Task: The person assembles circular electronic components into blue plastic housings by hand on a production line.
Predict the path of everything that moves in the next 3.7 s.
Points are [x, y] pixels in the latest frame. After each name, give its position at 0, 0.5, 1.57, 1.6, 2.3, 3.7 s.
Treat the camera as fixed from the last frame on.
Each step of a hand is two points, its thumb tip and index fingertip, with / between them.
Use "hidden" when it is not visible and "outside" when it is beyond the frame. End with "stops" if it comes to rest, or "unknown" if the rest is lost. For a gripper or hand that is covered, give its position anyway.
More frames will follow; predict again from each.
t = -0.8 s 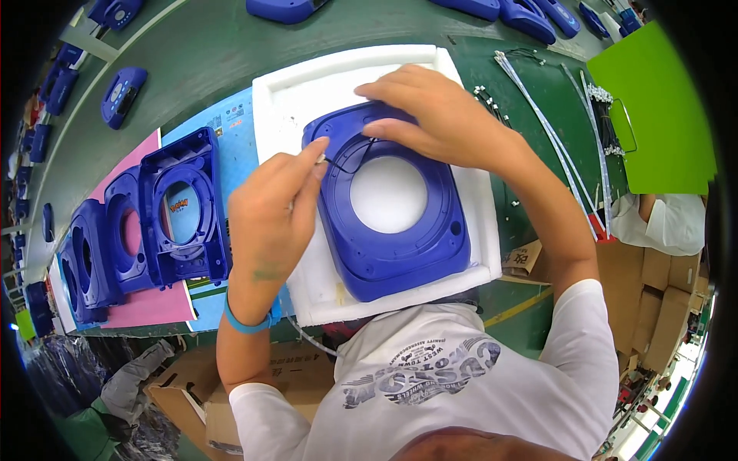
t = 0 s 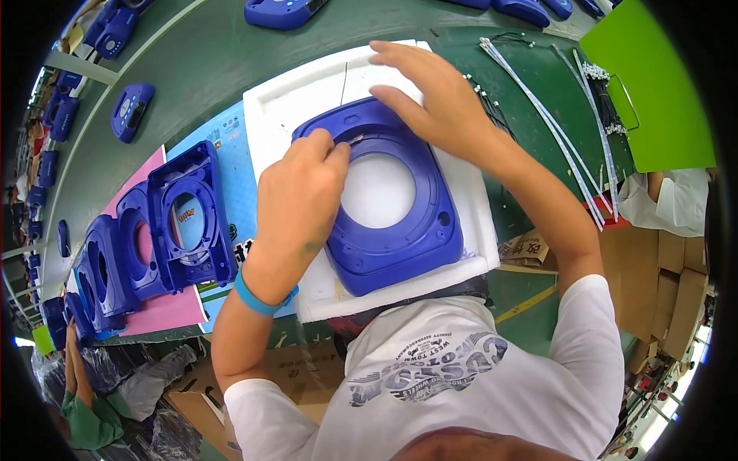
white LED strip with black lead wire: [300, 330] [286, 325] [379, 258] [378, 257] [374, 260] [370, 258]
left hand: [339, 170]/[348, 151] [340, 152]/[343, 140] [333, 149]/[332, 135] [335, 144]/[333, 129] [362, 151]/[370, 136] [319, 253]/[315, 236]
right hand: [377, 93]/[376, 61] [344, 380]/[317, 372] [422, 155]/[400, 125] [418, 158]/[396, 128] [419, 163]/[399, 144] [421, 290]/[405, 247]

